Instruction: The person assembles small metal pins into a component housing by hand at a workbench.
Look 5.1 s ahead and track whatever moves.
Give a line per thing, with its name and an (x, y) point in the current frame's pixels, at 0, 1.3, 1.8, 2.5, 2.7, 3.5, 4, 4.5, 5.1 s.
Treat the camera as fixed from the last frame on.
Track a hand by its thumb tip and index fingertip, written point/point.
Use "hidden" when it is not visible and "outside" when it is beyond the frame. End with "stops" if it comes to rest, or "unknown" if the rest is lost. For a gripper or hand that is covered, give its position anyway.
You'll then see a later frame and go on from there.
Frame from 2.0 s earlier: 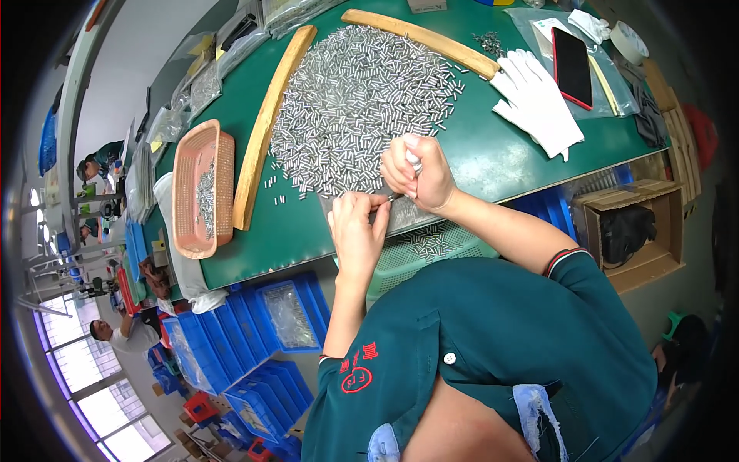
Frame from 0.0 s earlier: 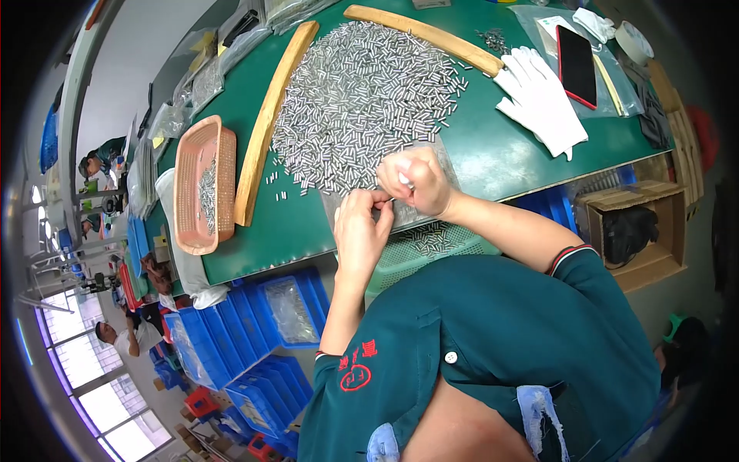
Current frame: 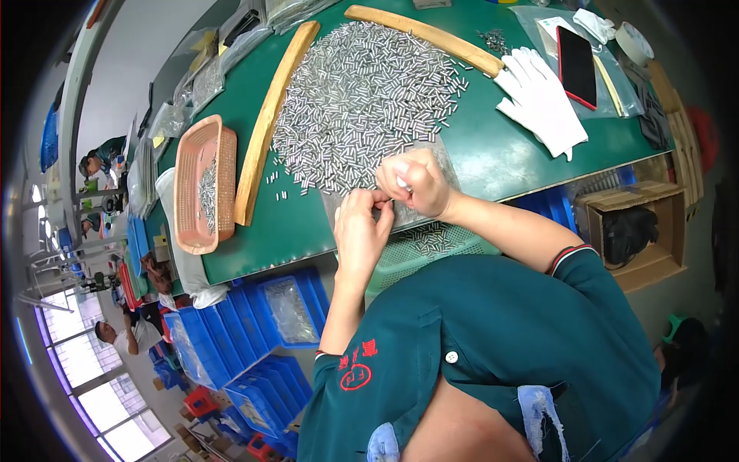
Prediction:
white-handled hand tool: (402, 182) hidden (411, 162) (396, 173) (400, 166) (414, 163) (410, 176) (416, 166) (415, 163)

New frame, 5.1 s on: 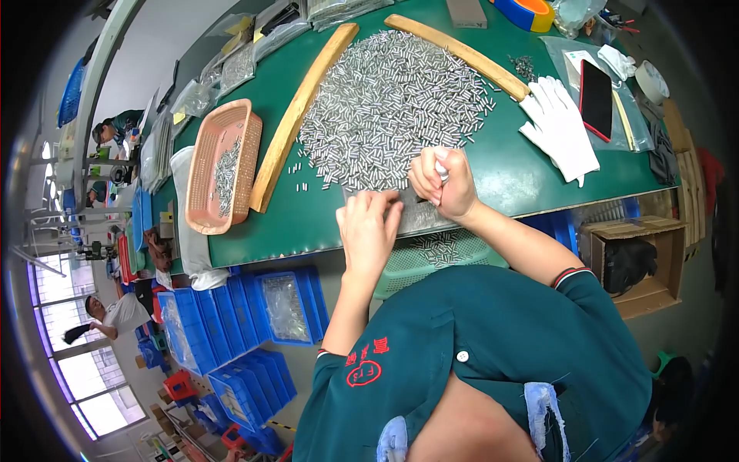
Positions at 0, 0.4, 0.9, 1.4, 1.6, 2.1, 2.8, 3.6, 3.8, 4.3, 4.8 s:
left hand: (398, 206)/(394, 197) (398, 204)/(394, 199) (407, 208)/(403, 205) (405, 209)/(405, 204) (406, 211)/(408, 206) (408, 213)/(402, 210) (415, 229)/(410, 228) (400, 195)/(394, 189) (402, 195)/(395, 190) (406, 208)/(401, 202) (406, 208)/(400, 205)

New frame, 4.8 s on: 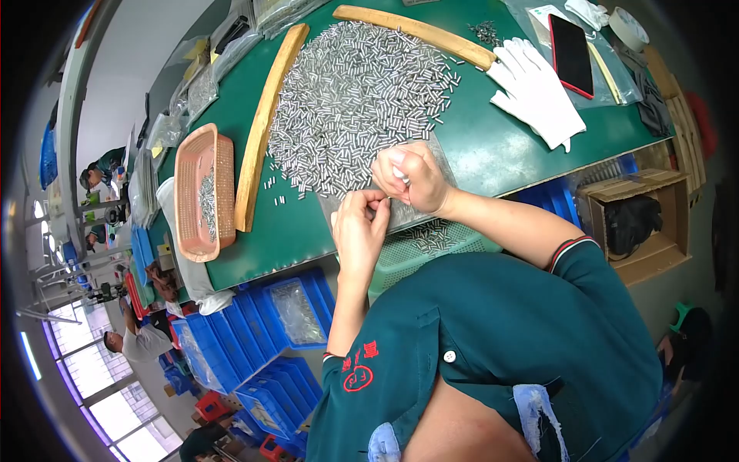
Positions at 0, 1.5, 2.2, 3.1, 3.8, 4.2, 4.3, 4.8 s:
white-handled hand tool: (400, 174) (399, 177) (407, 160) (411, 154) (408, 157) stops
right hand: (394, 146)/(405, 182) (390, 154)/(405, 190) (399, 134)/(411, 174) (406, 126)/(414, 167) (401, 132)/(412, 170) (399, 133)/(411, 173) (400, 135)/(411, 174) (405, 136)/(413, 175)

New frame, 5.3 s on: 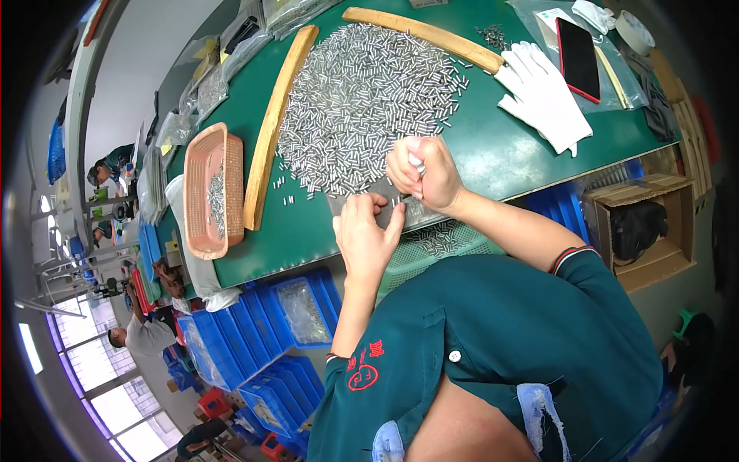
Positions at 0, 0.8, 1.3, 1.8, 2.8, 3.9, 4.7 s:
white-handled hand tool: (415, 162) (415, 162) (417, 163) (413, 169) (417, 164) (423, 163) (428, 154)
right hand: (409, 136)/(419, 176) (409, 137)/(420, 176) (409, 141)/(421, 177) (406, 147)/(418, 182) (413, 139)/(420, 175) (417, 141)/(425, 177) (424, 130)/(428, 170)

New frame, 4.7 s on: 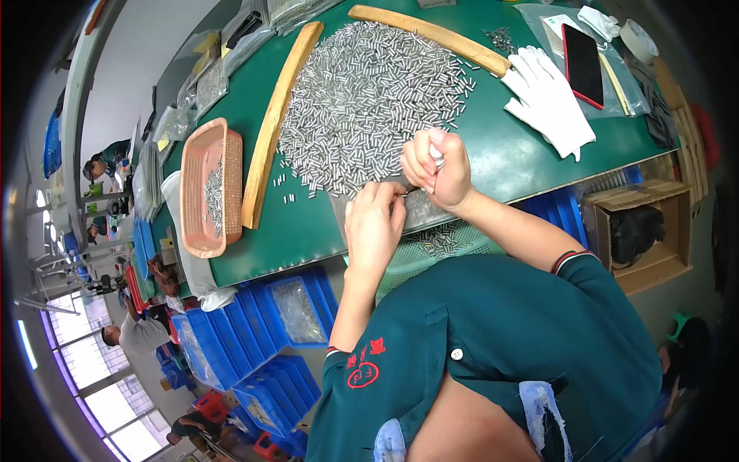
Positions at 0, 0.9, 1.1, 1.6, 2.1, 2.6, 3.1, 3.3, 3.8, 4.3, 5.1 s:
white-handled hand tool: (435, 155) (430, 162) (423, 176) (427, 159) (429, 160) (425, 164) (422, 167) (427, 162) (420, 169) (426, 160) (426, 161)
left hand: (400, 200)/(398, 193) (399, 203)/(394, 203) (399, 204)/(393, 203) (404, 233)/(402, 227) (365, 199)/(361, 196) (396, 201)/(391, 199) (397, 201)/(390, 199) (396, 201)/(390, 199) (399, 201)/(391, 199) (398, 203)/(394, 198) (397, 205)/(391, 203)
right hand: (433, 130)/(435, 170) (423, 137)/(431, 177) (418, 150)/(428, 186) (421, 136)/(429, 174) (425, 131)/(430, 172) unknown

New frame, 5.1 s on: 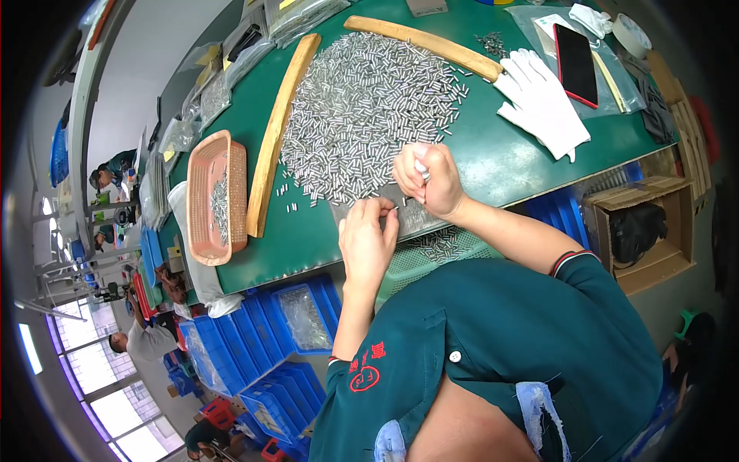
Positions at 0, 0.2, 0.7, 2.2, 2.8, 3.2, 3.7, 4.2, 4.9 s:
left hand: (395, 212)/(390, 211) (395, 205)/(390, 204) (397, 211)/(392, 207) (397, 211)/(391, 210) (395, 229)/(392, 224) (374, 200)/(372, 194) (396, 208)/(388, 207) stops
right hand: (416, 144)/(425, 180) (415, 147)/(423, 182) (413, 142)/(422, 181) (415, 141)/(423, 179) (411, 144)/(421, 181) (410, 145)/(417, 182) (412, 142)/(420, 181) (409, 158)/(418, 193) (409, 151)/(418, 183)

